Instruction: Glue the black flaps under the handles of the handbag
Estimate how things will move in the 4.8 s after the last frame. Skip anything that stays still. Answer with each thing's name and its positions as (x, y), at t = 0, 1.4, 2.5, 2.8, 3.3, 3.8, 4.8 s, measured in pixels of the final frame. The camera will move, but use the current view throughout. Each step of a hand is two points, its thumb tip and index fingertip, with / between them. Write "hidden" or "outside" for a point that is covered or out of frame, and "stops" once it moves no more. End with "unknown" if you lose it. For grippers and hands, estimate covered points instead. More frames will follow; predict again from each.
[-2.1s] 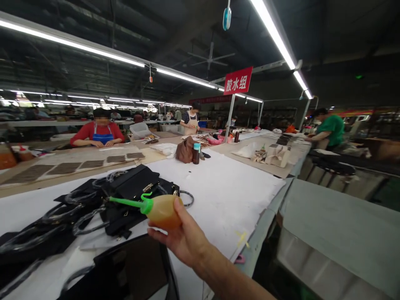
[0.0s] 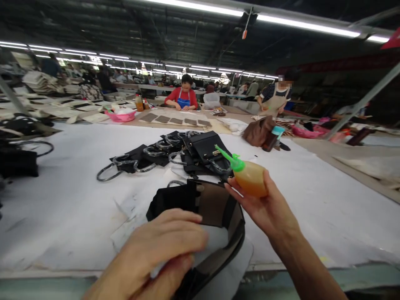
glue squeeze bottle with green nozzle: (250, 178) (248, 182) (239, 161) (261, 181) (278, 207) (288, 206) (264, 203)
black handbag with wrapped handles: (200, 229) (207, 222) (182, 184) (182, 196) (173, 248) (164, 244) (162, 242)
left hand: (188, 260)/(207, 246) (207, 198)/(192, 196) (168, 160)/(167, 165) (178, 162)/(177, 164) (185, 199)/(183, 202) (185, 204)/(184, 203) (186, 204)/(184, 203)
right hand: (265, 171)/(248, 166) (260, 170)/(244, 169) (254, 148)/(234, 150) (273, 163)/(247, 166) (289, 200)/(271, 192) (289, 207)/(286, 186) (265, 203)/(266, 187)

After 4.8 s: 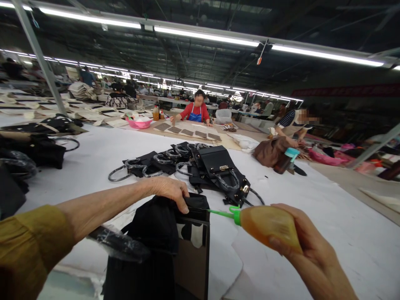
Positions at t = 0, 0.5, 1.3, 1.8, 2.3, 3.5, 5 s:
glue squeeze bottle with green nozzle: (267, 227) (261, 233) (266, 232) (259, 229) (260, 237) (259, 290) (239, 230)
black handbag with wrapped handles: (159, 250) (161, 251) (162, 254) (163, 253) (165, 256) (168, 263) (169, 242)
left hand: (187, 214)/(185, 214) (187, 213)/(185, 214) (189, 215)/(186, 213) (189, 221)/(187, 215) (189, 222)/(186, 215) (190, 224)/(189, 219) (180, 215)/(177, 212)
right hand: (268, 226)/(271, 209) (257, 237)/(261, 216) (266, 235)/(269, 217) (260, 230)/(262, 215) (260, 243)/(262, 225) (258, 299)/(257, 269) (239, 228)/(243, 222)

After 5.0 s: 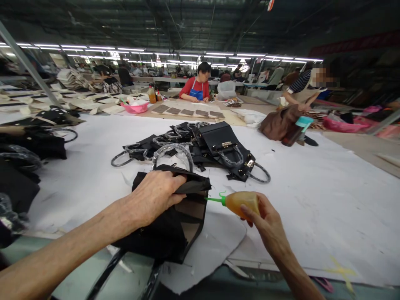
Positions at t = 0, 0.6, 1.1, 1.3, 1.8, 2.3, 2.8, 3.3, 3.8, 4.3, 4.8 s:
glue squeeze bottle with green nozzle: (241, 203) (240, 206) (239, 212) (238, 216) (236, 222) (236, 228) (237, 231) (238, 230) (235, 233) (237, 235) (237, 248)
black handbag with wrapped handles: (169, 218) (169, 229) (169, 238) (169, 240) (170, 246) (172, 247) (172, 249) stops
left hand: (178, 193)/(175, 190) (179, 202)/(175, 200) (177, 211)/(175, 210) (177, 214)/(176, 213) (175, 222)/(176, 223) (173, 226)/(177, 226) (174, 228)/(177, 231) (173, 230)/(178, 228) (173, 232)/(179, 229) (172, 229)/(180, 229) (173, 232)/(179, 228)
right hand: (241, 202)/(246, 195) (239, 205)/(244, 197) (239, 212)/(243, 205) (238, 216)/(242, 208) (235, 222)/(239, 214) (235, 227)/(239, 219) (237, 225)/(239, 225) (238, 223)/(241, 227) (234, 228)/(240, 232) (237, 229)/(240, 231) (237, 242)/(240, 243)

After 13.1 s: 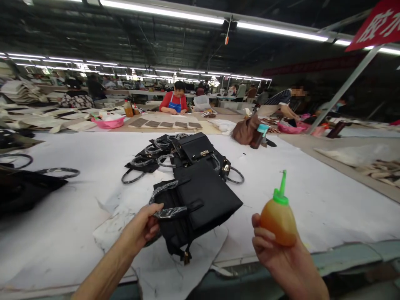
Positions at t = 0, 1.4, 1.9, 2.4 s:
glue squeeze bottle with green nozzle: (278, 221) hidden (297, 210) (251, 191)
black handbag with wrapped handles: hidden (216, 233) (204, 224) (201, 223)

